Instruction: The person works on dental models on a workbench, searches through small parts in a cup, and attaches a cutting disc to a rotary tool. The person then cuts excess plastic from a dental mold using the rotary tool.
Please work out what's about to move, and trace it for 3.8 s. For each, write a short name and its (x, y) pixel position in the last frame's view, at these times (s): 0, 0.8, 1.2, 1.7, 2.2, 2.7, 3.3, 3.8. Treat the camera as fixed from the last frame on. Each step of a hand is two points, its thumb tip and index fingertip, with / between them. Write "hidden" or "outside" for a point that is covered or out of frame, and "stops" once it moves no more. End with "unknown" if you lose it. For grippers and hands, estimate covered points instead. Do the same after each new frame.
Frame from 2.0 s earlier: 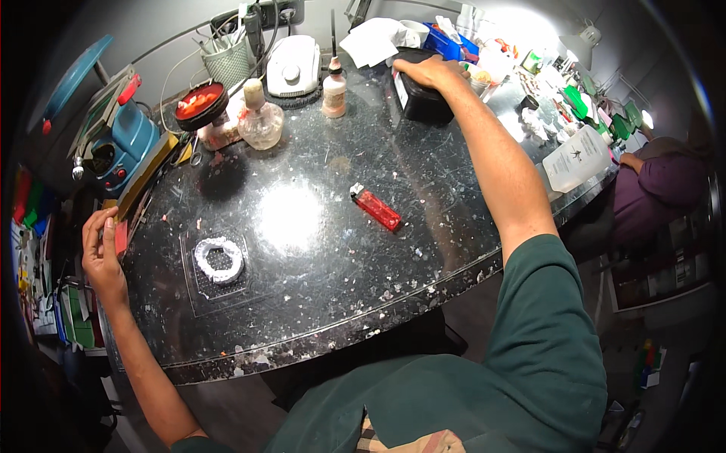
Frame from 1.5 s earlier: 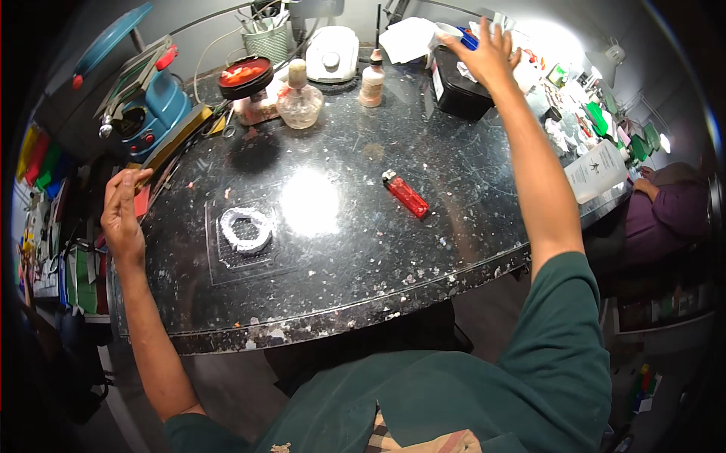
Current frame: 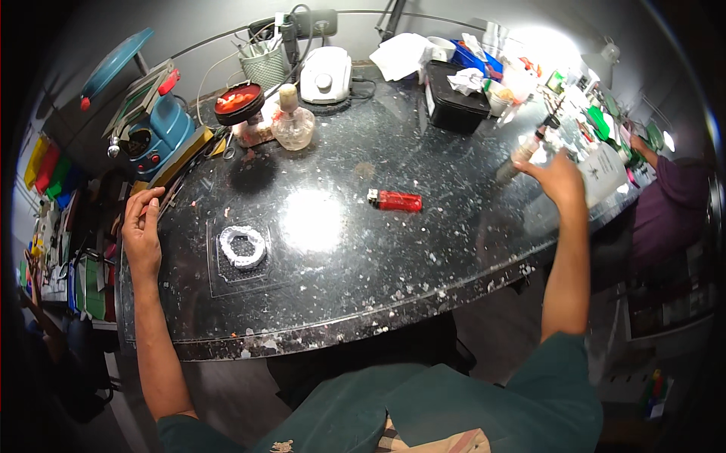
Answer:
white micromotor control box: (326, 75) (325, 83) (340, 77) stops
gray rotary handpiece: (288, 43) (288, 43) (288, 43) (288, 43) (290, 41) outside (281, 37) (289, 73)
left hand: (152, 199)/(159, 189) (155, 197)/(159, 190) (156, 195)/(160, 188) (161, 193)/(165, 187) (167, 193)/(171, 188) (170, 194)/(173, 188) stops
right hand: (515, 159)/(545, 141) (301, 78)/(343, 48) (316, 82)/(352, 54) (319, 78)/(350, 50) (298, 28)/(319, 18) outside (289, 25)/(303, 16) (292, 65)/(298, 55)

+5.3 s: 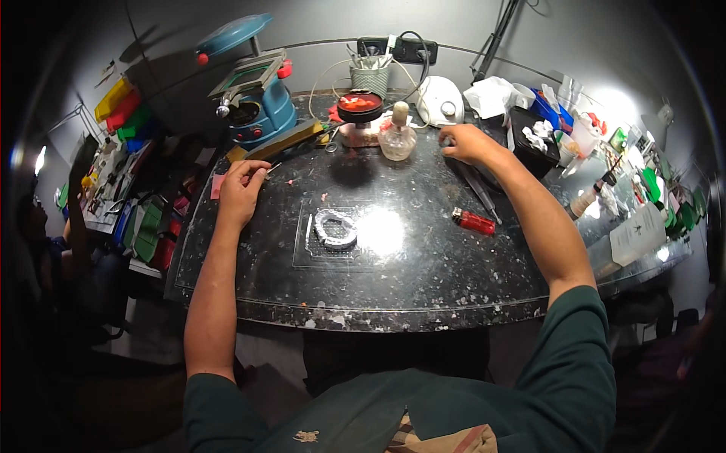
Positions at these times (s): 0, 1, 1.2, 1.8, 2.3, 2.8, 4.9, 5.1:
gray rotary handpiece: (474, 183) (482, 182) (500, 186) (536, 199) (513, 198) (509, 200) (484, 194) (488, 198)
left hand: (261, 172)/(264, 167) (262, 164)/(269, 166) (258, 164)/(263, 165) (520, 234)/(520, 188) (529, 223)/(514, 234) (527, 221)/(515, 233) (517, 222)/(499, 217) (522, 233)/(503, 221)
right hand: (440, 154)/(443, 141) (496, 198)/(510, 194) (512, 189)/(521, 202) (559, 189)/(535, 188) (526, 187)/(498, 191) (528, 128)/(510, 129) (552, 279)/(556, 268) (542, 270)/(549, 248)

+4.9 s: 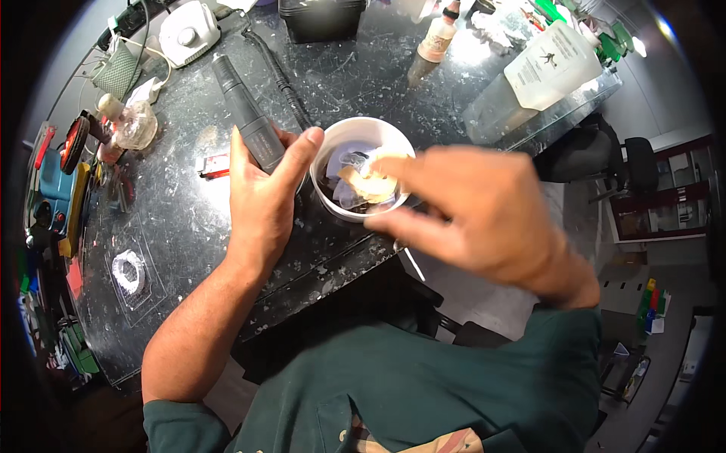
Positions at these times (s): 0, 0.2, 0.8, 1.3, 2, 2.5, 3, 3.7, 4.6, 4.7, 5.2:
gray rotary handpiece: (247, 113) (257, 113) (260, 117) (254, 120) (259, 130) (264, 129) (272, 124) (275, 124) (274, 112) (270, 113) (265, 111)
white plastic cup: (362, 169) (362, 169) (364, 171) (363, 175) (365, 171) (367, 164) (372, 162) (367, 163) (373, 155) (366, 154) (358, 163)
yellow dental model: (370, 183) (370, 183) (363, 154) (347, 165) (348, 162) (343, 154) (350, 151) (355, 159) (332, 50) (326, 54) (334, 61)
yellow dental model: (389, 164) (389, 164) (398, 143) (371, 148) (371, 133) (366, 128) hidden hidden (351, 77) stops
clear dental aligner: hidden (357, 199) (365, 199) (357, 211) (360, 192) (376, 177) (381, 165) (394, 172) (330, 73) (326, 73) (309, 88)
pale blue dental model: hidden hidden (355, 186) hidden hidden (366, 177) (364, 169) (356, 181) (370, 167) (363, 165) hidden
left hand: (303, 128)/(282, 132) (325, 139)/(289, 134) (326, 145)/(294, 138) (312, 155)/(287, 135) (315, 156)/(289, 138) (322, 154)/(295, 141) (322, 152)/(303, 138) (321, 147)/(305, 136) (328, 142)/(301, 132) (326, 143)/(300, 132) (309, 143)/(293, 140)
right hand: (401, 199)/(401, 177) (385, 183)/(388, 139) (385, 173)/(385, 134) (393, 181)/(386, 144) (414, 174)/(403, 140) (400, 174)/(383, 139) (388, 171)/(367, 136) (386, 164)/(354, 135) (324, 62)/(343, 52) (321, 49)/(343, 27) (346, 165)/(345, 148)

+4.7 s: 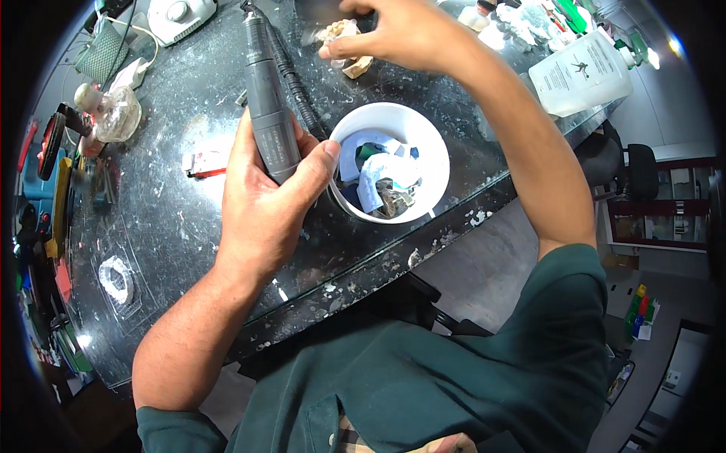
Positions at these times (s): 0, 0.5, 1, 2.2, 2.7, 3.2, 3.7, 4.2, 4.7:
gray rotary handpiece: (269, 104) (263, 102) (273, 95) (257, 128) (232, 135) (241, 135) (232, 138) (241, 128) (193, 132)
white plastic cup: (388, 162) (373, 170) (379, 155) (363, 190) (354, 216) (346, 204) (359, 206) (360, 186) (288, 229)
clear dental aligner: (336, 54) (313, 68) stops
pale blue dental model: (382, 173) hidden hidden (357, 204) (331, 223) (333, 194) (336, 164) (364, 185) (297, 231)
green conical cap: (366, 153) hidden hidden (360, 177) hidden hidden hidden (340, 179) hidden
left hand: (339, 145)/(306, 128) (317, 142)/(297, 136) (320, 131)/(301, 120) (319, 168)/(285, 156) (291, 178)/(266, 142) (302, 176)/(272, 143) (295, 185)/(266, 145) (299, 168)/(277, 144) (263, 164)/(236, 149)
right hand: (333, 26)/(361, 3) (358, 168)/(358, 147) (364, 158)/(365, 148) (472, 104)/(439, 106) (377, 185)/(364, 168) (342, 196)/(322, 167) (367, 187)/(346, 149) (383, 169)/(373, 113) (363, 234)/(362, 203)

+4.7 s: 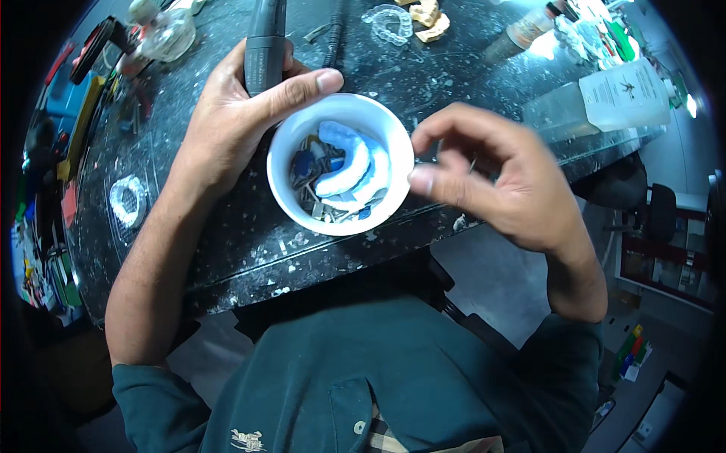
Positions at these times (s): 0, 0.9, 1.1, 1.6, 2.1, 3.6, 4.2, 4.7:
gray rotary handpiece: (265, 45) (271, 65) (272, 64) (261, 63) (270, 38) (262, 66) (267, 63) (254, 68)
white plastic cup: (340, 164) (341, 180) (336, 175) (342, 169) (351, 176) (345, 179) (355, 180) (343, 178)
pale blue dental model: (349, 168) (346, 187) (342, 190) (358, 171) (365, 182) (358, 192) (514, 60) (455, 117)
cutting disc on mandrel: hidden hidden hidden (310, 125) hidden (241, 40) stops
left hand: (335, 88)/(302, 77) (323, 102)/(310, 76) (309, 85)/(315, 69) (301, 79)/(305, 71) (308, 81)/(305, 78) (320, 107)/(292, 89) (316, 111)/(294, 84) (311, 111)/(293, 80)
right hand: (423, 180)/(424, 152) (345, 139)/(343, 120) (342, 154)/(341, 126) (346, 100)/(343, 81) outside/(245, 4) (395, 156)/(352, 133) (531, 88)/(515, 57) (409, 148)/(388, 122)

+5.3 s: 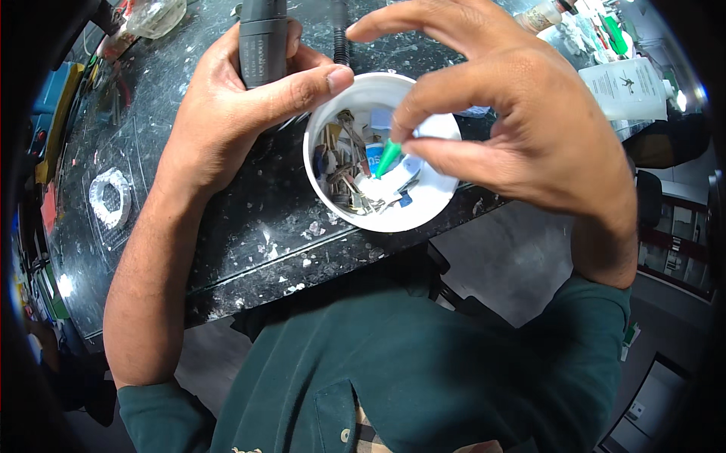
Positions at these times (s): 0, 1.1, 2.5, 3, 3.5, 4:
gray rotary handpiece: (263, 40) (285, 28) (323, 11) outside (281, 2) (300, 6)
white plastic cup: (381, 153) (387, 155) (408, 153) (408, 153) (538, 38) (547, 35)
green conical cap: (388, 157) (371, 147) (376, 152) (376, 152) hidden hidden
left hand: (339, 87)/(313, 53) (368, 100)/(330, 52) (374, 93)/(338, 44) (336, 50)/(320, 44) (327, 50)/(309, 46) (339, 63)/(322, 52)
right hand: (429, 138)/(421, 119) (447, 152)/(449, 148) outside (478, 168)/(448, 68) (544, 86)/(547, 73) (394, 1)/outside

